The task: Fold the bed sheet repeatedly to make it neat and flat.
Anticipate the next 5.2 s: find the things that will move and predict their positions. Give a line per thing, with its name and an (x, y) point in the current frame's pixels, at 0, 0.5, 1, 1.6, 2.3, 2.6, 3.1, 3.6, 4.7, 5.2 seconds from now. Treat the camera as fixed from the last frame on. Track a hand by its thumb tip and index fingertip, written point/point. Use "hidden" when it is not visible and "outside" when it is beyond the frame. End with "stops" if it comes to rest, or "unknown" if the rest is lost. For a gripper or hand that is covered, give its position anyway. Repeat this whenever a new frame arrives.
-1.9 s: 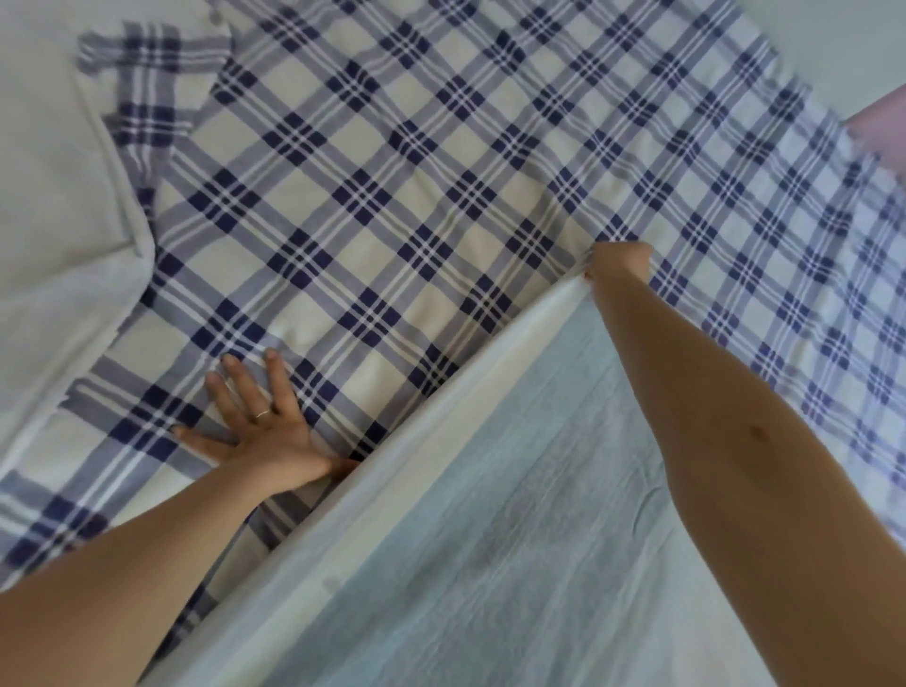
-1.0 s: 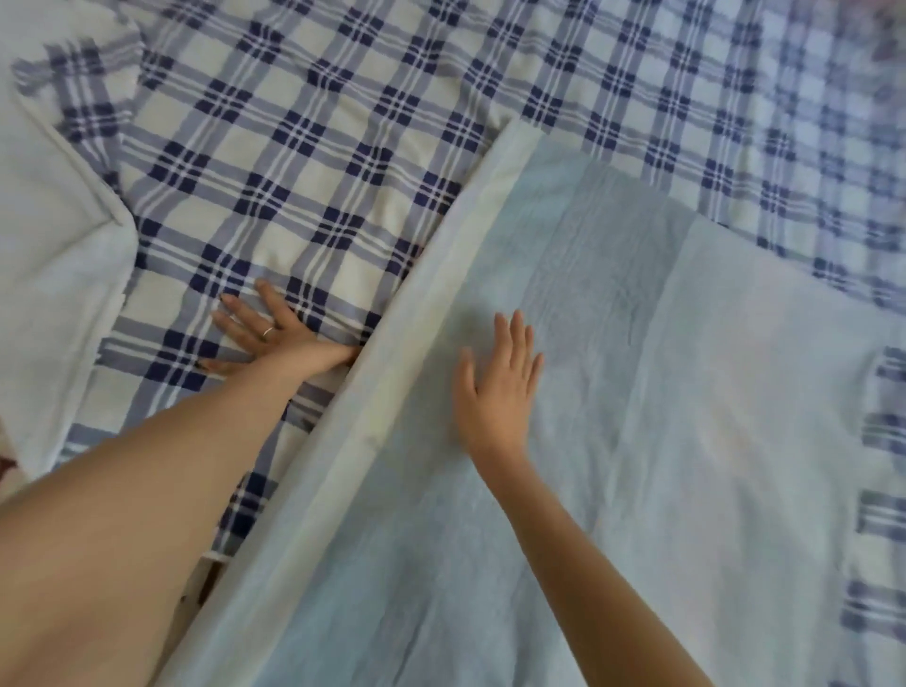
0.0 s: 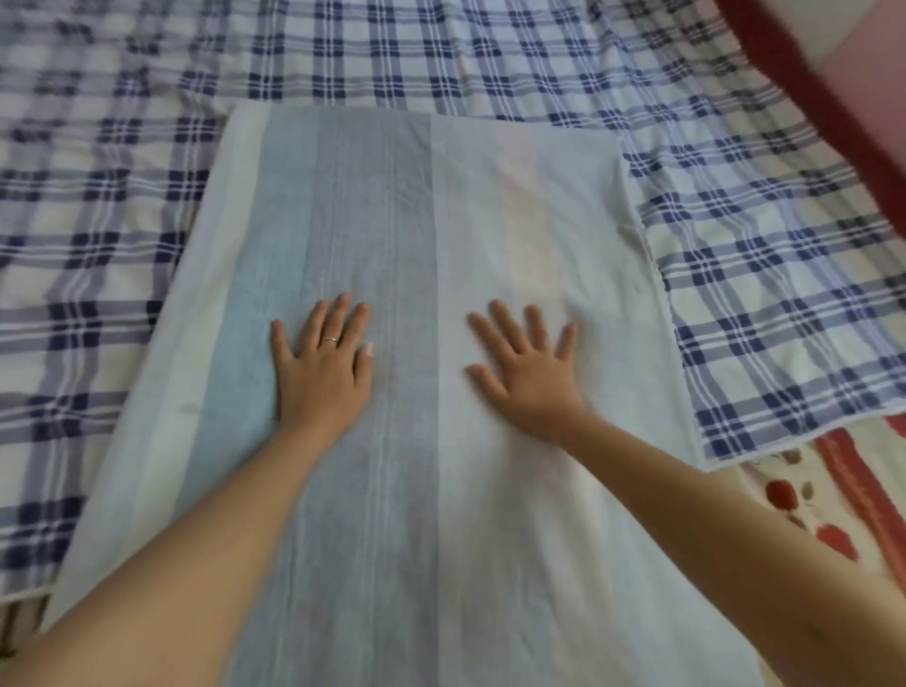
striped pastel blue bed sheet: (418, 425) (418, 425) (414, 448) (424, 466) hidden hidden hidden outside (447, 624) (443, 619)
left hand: (365, 350)/(357, 312) outside/(367, 653) outside outside unknown
right hand: (475, 367)/(478, 314) outside/(422, 554) outside outside unknown

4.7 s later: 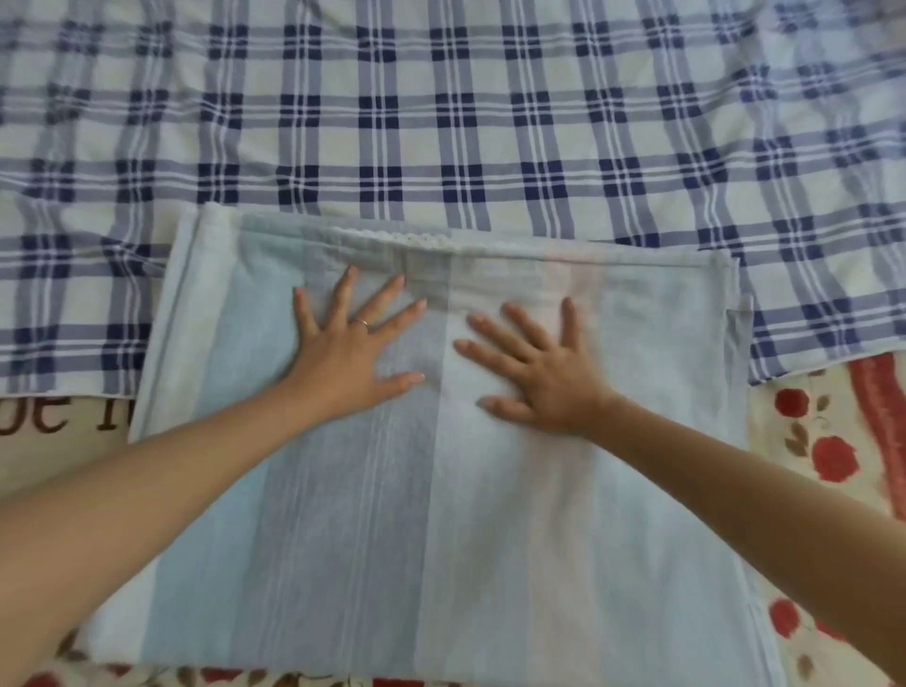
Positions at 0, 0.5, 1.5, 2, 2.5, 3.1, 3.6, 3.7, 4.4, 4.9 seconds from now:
striped pastel blue bed sheet: (439, 453) (437, 451) (434, 433) (434, 433) (431, 421) (237, 398) (252, 416) (260, 412) (273, 443) (286, 426)
left hand: (421, 373)/(421, 294) (368, 270)/(357, 219) (421, 335)/(423, 276) (452, 433)/(443, 368) (324, 619)/(272, 564) (13, 537)/(91, 533) (115, 597)/(122, 553) (108, 595)/(114, 566) (164, 311)/(148, 315) (182, 307)/(156, 270)
right hand: (482, 395)/(464, 342) (528, 268)/(556, 235) (470, 362)/(453, 312) (516, 458)/(505, 391) (675, 545)/(734, 524) (64, 564)/(98, 425) (315, 657)/(331, 588) (326, 659)/(348, 584) (339, 268)/(388, 187) (356, 218)/(375, 169)

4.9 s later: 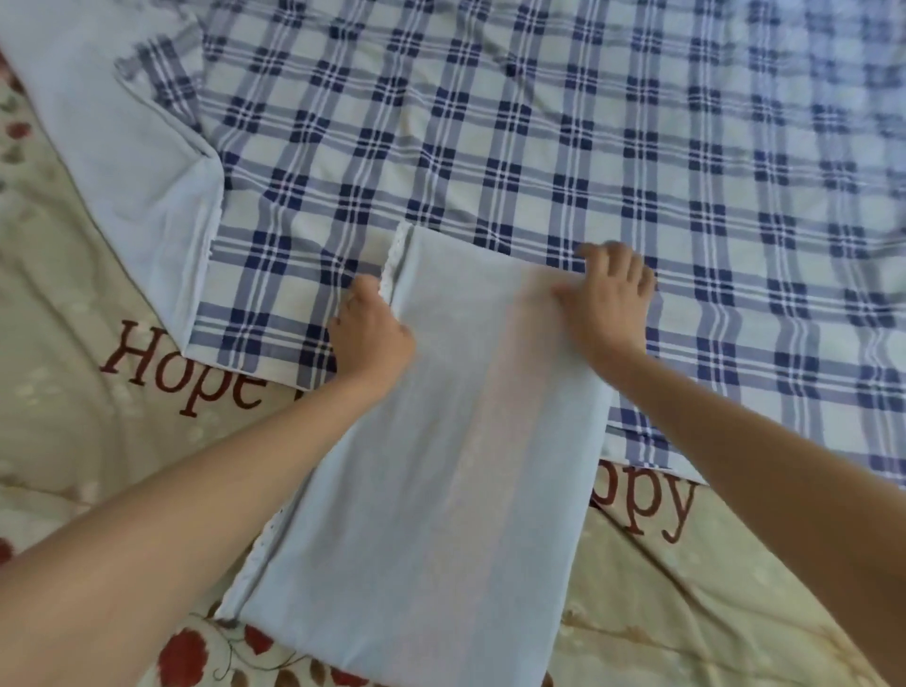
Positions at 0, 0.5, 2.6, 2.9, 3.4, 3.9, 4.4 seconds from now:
striped pastel blue bed sheet: (446, 453) (445, 455) (520, 356) (503, 358) (476, 485) stops
left hand: (387, 325)/(372, 287) (471, 318)/(437, 259) (396, 355)/(393, 347) (419, 355)/(390, 349) (404, 453)/(363, 389) (412, 432)/(401, 386) (409, 395)/(373, 393)
right hand: (559, 285)/(584, 246) (526, 327)/(570, 283) (563, 461)/(565, 450) (599, 392)/(598, 432) (583, 474)/(602, 400) (571, 434)/(580, 433) (595, 406)/(601, 413)

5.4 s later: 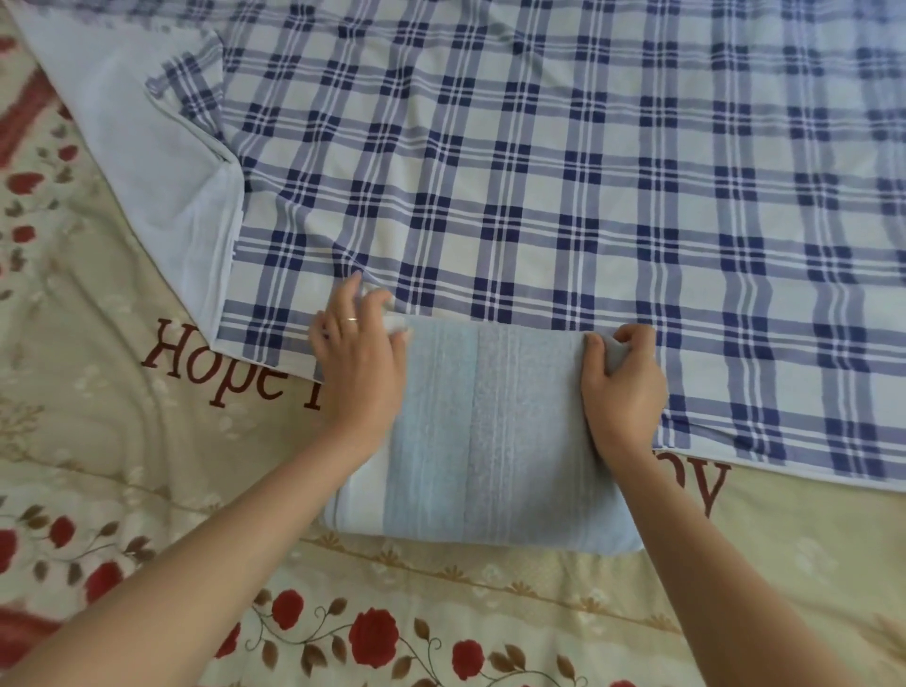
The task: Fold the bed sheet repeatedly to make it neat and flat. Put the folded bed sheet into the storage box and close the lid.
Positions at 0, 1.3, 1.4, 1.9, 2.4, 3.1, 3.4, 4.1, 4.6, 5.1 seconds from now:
striped pastel blue bed sheet: (488, 432) (493, 450) (485, 451) outside outside outside outside outside outside outside
left hand: (403, 328)/(387, 298) (383, 449)/(351, 465) (375, 444)/(353, 469) (28, 573)/(51, 577) outside outside outside outside outside outside
right hand: (599, 332)/(614, 343) (576, 424)/(617, 428) (589, 427)/(615, 432) (317, 562)/(324, 559) outside/(12, 532) outside outside outside outside outside

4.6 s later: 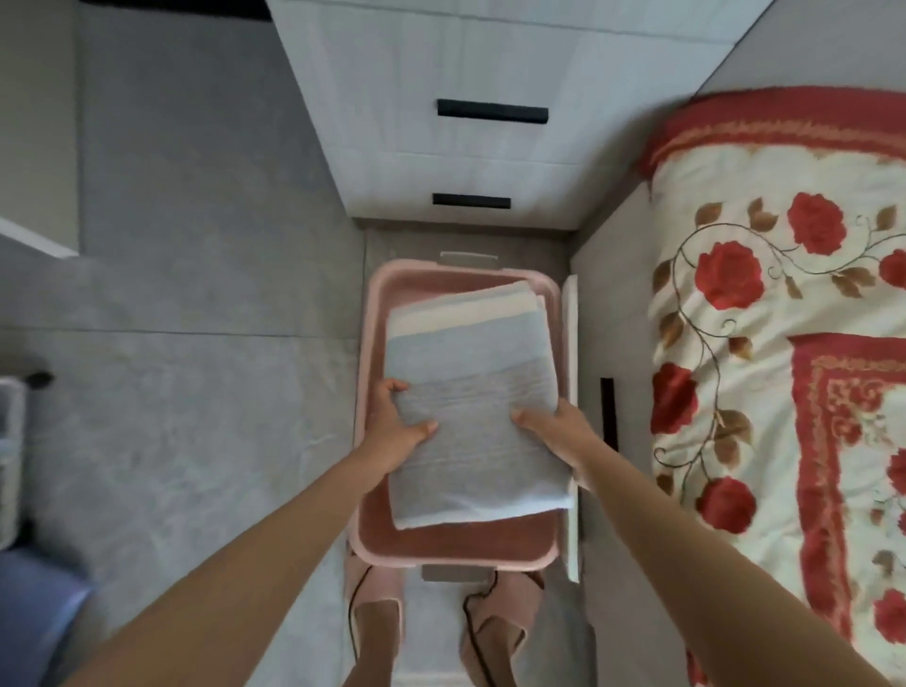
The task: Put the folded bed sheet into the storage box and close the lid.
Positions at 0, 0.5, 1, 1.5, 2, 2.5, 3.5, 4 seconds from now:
striped pastel blue bed sheet: (474, 408) (452, 430) (447, 435) (459, 441) (459, 441) (459, 441) hidden hidden
white plastic storage box lid: (571, 411) (571, 411) (571, 411) (571, 411) (575, 425) (662, 386) (477, 429) (460, 413)
left hand: (435, 423)/(406, 389) (425, 444)/(412, 420) (422, 499)/(435, 477) (424, 510)/(420, 521) (473, 408)/(488, 416) (498, 386)/(515, 382) (394, 441)/(363, 418) (387, 443)/(350, 423)
right hand: (510, 411)/(520, 407) (482, 439)/(498, 427) (462, 493)/(459, 469) (483, 518)/(471, 491) (589, 462)/(584, 462) (680, 381)/(710, 409) (570, 448)/(573, 442) (535, 460)/(565, 439)

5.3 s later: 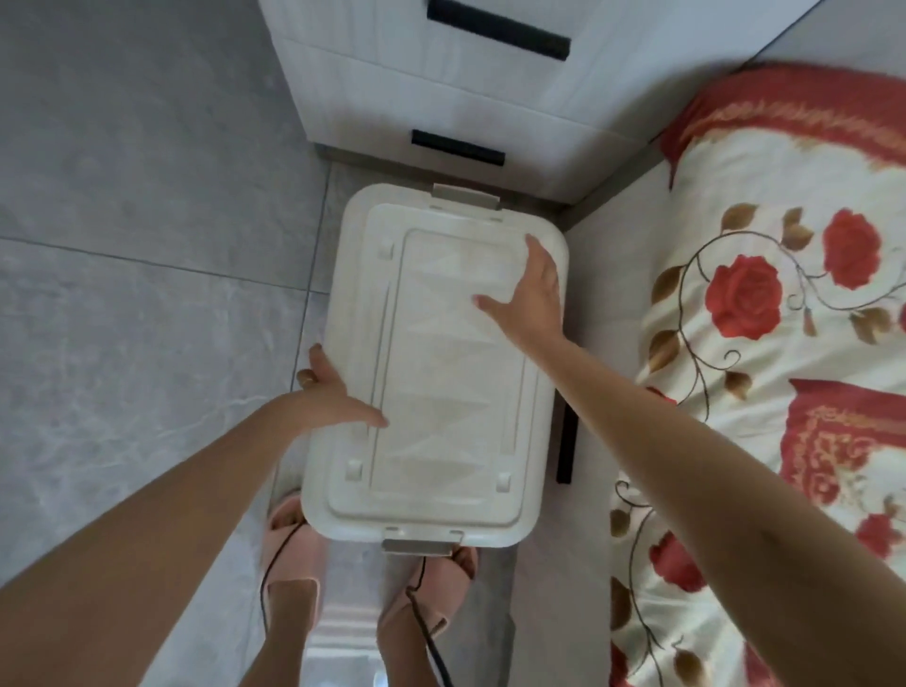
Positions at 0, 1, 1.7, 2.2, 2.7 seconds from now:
left hand: (390, 423)/(311, 348) (393, 412)/(304, 348) (398, 414)/(313, 352) (354, 489)/(350, 400) (381, 519)/(350, 406)
right hand: (475, 294)/(535, 238) (457, 215)/(455, 190) (515, 431)/(502, 418) (442, 500)/(447, 511) (436, 515)/(435, 519)

